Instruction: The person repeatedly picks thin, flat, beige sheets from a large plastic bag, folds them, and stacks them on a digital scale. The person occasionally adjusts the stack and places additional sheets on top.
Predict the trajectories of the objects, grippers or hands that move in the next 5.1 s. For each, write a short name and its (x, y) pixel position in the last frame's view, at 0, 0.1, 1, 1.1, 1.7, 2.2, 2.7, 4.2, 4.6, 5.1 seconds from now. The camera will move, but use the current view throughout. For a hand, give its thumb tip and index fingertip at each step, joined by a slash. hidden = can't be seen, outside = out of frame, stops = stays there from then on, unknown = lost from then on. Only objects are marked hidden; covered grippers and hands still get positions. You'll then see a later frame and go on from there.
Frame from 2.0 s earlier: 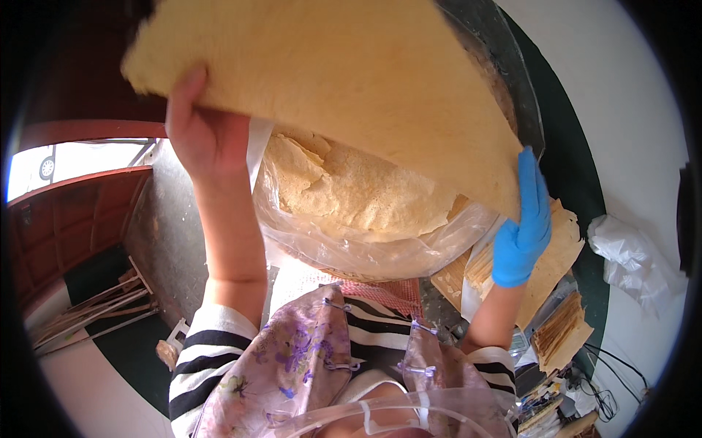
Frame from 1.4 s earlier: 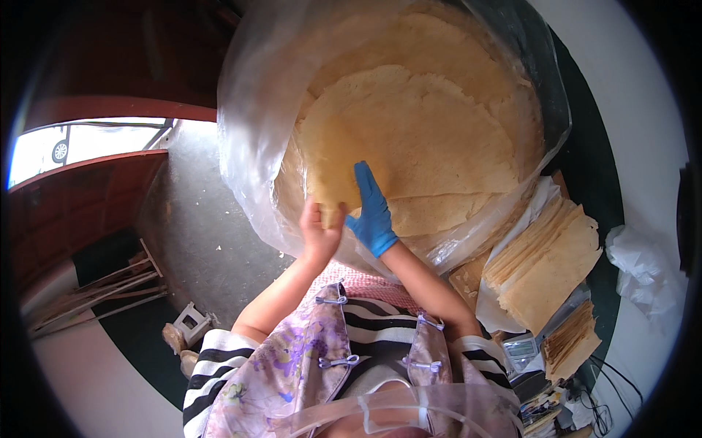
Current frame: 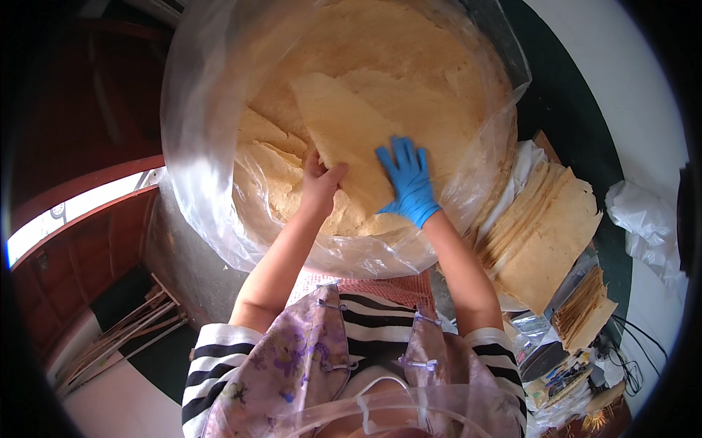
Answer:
thin beige pancake sheet: (367, 137) (348, 141) (408, 133) (411, 142) (575, 256) (554, 247) (560, 235) stops
thin beige pancake sheet: (378, 49) (378, 49) (378, 49) (378, 49) (378, 49) (378, 49) (378, 49) (378, 49) (378, 49) (363, 137)
left hand: (346, 163)/(334, 148) (344, 170)/(331, 152) (383, 158)/(378, 147) (388, 174)/(387, 165) (536, 268)/(543, 242) (521, 269)/(519, 228) (469, 253)/(481, 230) (334, 233)/(341, 210) (355, 242)/(358, 216) (370, 253)/(368, 233)
right hand: (378, 198)/(382, 151) (366, 192)/(368, 162) (422, 177)/(407, 169) (413, 190)/(404, 183) (432, 329)/(430, 305) (565, 244)/(599, 238) (526, 247)/(539, 223) (398, 226)/(381, 200) (391, 223)/(382, 212) (383, 212)/(383, 205)

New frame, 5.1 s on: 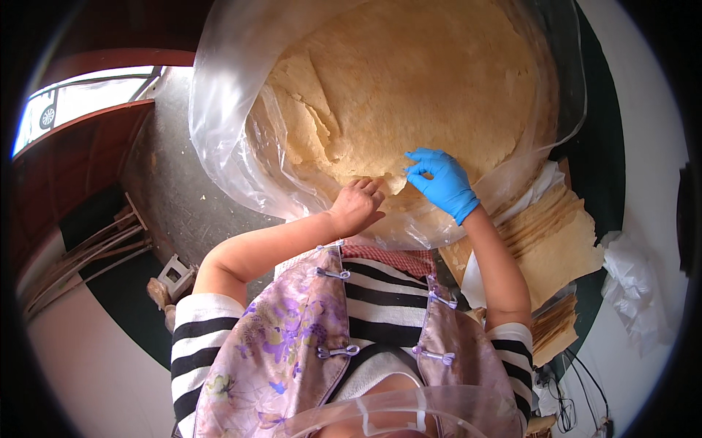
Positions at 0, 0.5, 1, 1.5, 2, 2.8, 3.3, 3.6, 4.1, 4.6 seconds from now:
thin beige pancake sheet: (411, 99) (404, 82) (396, 82) (408, 63) (438, 56) outside (396, 94) (409, 92) (420, 97) (427, 91)
bunch of small pancake scraps: (305, 109) (305, 109) (268, 125) (294, 106) stops
left hand: (379, 216)/(383, 195) (354, 150)/(357, 143) (269, 151)/(275, 148) (294, 22)/(281, 11) (388, 37)/(384, 15) outside (286, 136)/(283, 130) (344, 158)/(336, 142) (397, 81)/(392, 46) (397, 85)/(389, 53)
right hand: (409, 178)/(410, 172) (404, 166)/(405, 150) (430, 110)/(438, 108) (498, 55)/(492, 58) (511, 78)/(513, 75) (444, 103)/(469, 81) (463, 141)/(452, 112) (344, 152)/(368, 120) (391, 132)/(385, 129) (390, 159)/(415, 119)

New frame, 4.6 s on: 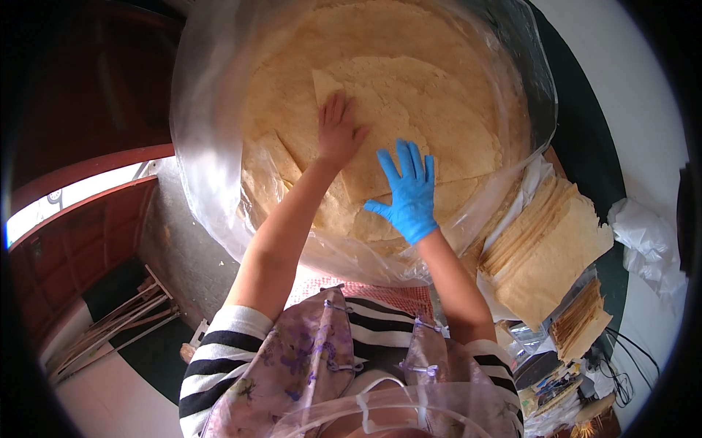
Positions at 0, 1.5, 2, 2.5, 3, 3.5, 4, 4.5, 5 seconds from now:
thin beige pancake sheet: (395, 126) (425, 160) (545, 347) (556, 266) (562, 256) (559, 263) stops
thin beige pancake sheet: (373, 33) (373, 33) (373, 33) (373, 33) (373, 33) (373, 33) (373, 33) (343, 140) (348, 126)
bunch of small pancake scraps: (270, 166) (270, 166) (270, 166) (270, 166) (270, 166) (270, 166) (265, 198) (282, 178) (282, 178)
left hand: (365, 129)/(349, 100) (397, 173)/(392, 155) (520, 285)/(532, 279) (583, 273)/(606, 269) (503, 298)/(530, 278) (339, 170)/(343, 160) (278, 204)/(275, 203) (331, 218)/(330, 201) (333, 161)/(333, 157)
right hand: (374, 203)/(386, 159) (416, 207)/(404, 199) (519, 339)/(570, 308) (558, 281)/(557, 270) (556, 279)/(565, 273) (379, 223)/(374, 208) (355, 228)/(352, 218) (360, 192)/(369, 188) (401, 193)/(409, 165)

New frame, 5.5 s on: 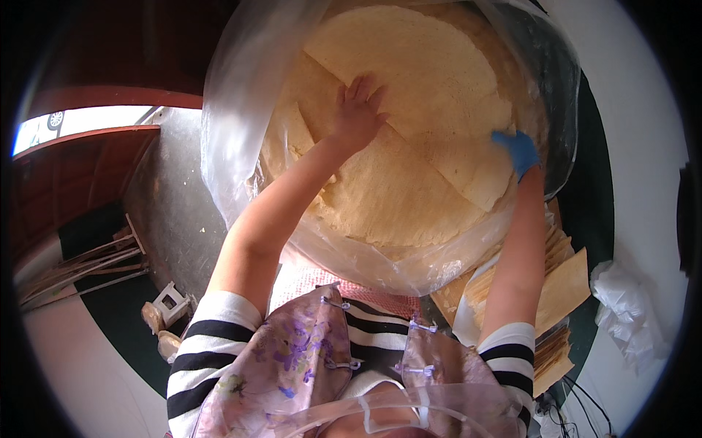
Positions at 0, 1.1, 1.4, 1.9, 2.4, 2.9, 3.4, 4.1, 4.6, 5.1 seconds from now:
thin beige pancake sheet: (417, 99) (467, 60) (373, 63) (385, 161) (429, 134) (423, 133) (428, 138) (454, 135) stops
bunch of small pancake scraps: (291, 137) (291, 137) (291, 137) (291, 137) (291, 137) (291, 137) (291, 137) (291, 137) (299, 150) (451, 146)
left hand: (385, 118)/(386, 92) (463, 74)/(459, 51) (282, 51)/(281, 30) (335, 198)/(333, 190) (400, 153)/(393, 118) (387, 155)/(382, 118) (411, 179)/(403, 151) (424, 152)/(415, 121) (282, 162)/(266, 153) (378, 161)/(369, 137)
right hand: (494, 132)/(494, 132) (434, 153)/(464, 133) (516, 181)/(515, 137) (343, 205)/(361, 166) (390, 175)/(380, 172) (374, 204)/(397, 175) (395, 189)/(408, 167) (458, 184)/(446, 176) (315, 178)/(333, 140) (458, 163)/(465, 146)

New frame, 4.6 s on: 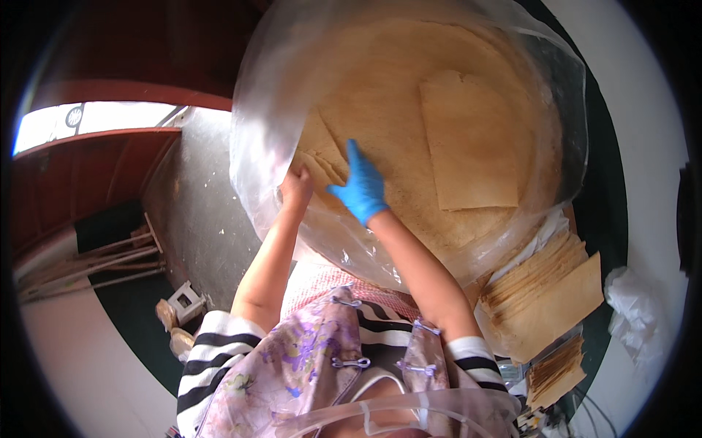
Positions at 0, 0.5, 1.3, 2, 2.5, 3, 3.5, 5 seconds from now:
thin beige pancake sheet: (469, 142) (469, 142) (511, 155) (593, 359) (570, 417) (549, 413) stops
bunch of small pancake scraps: (321, 153) (467, 151) (449, 193) (573, 350) (579, 397) (560, 372) (554, 420) (558, 400)
left hand: (305, 165)/(288, 156) (398, 166)/(388, 142) (416, 165)/(421, 146) (572, 340)/(579, 325) (588, 382)/(591, 375) (573, 367)/(582, 362) (587, 411)/(602, 418) (563, 386)/(575, 382)
right hand: (336, 181)/(355, 144) (475, 168)/(481, 151) (487, 236)/(518, 204) (529, 390)/(541, 388) (530, 387)/(540, 385) (466, 395)/(480, 393) (446, 379)/(454, 373) (452, 373)/(459, 369)

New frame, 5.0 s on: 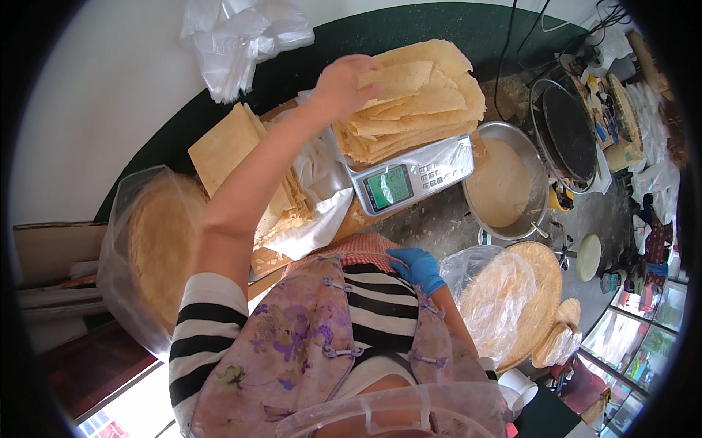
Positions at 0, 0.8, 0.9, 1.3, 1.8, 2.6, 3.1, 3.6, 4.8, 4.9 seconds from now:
bunch of small pancake scraps: (397, 90) (407, 91) (407, 91) (406, 81) (415, 189) (277, 213) (379, 217) (226, 256) (193, 322) (193, 322)
left hand: (380, 89)/(377, 66) (383, 120)/(393, 102) (381, 117)/(392, 101) (385, 107)/(392, 90) (393, 223)/(396, 201) (287, 242)/(286, 234) (350, 243)/(346, 228) (233, 282)/(235, 278) (225, 287)/(215, 278) (211, 294)/(196, 290)
right hand: (390, 263)/(390, 252) (392, 262)/(390, 250) (391, 262)/(389, 250) (414, 233)/(416, 208) (417, 209)/(422, 194) (363, 267)/(349, 238) (380, 230)/(375, 216) (284, 280)/(271, 257) (267, 286)/(259, 275) (256, 292)/(247, 283)

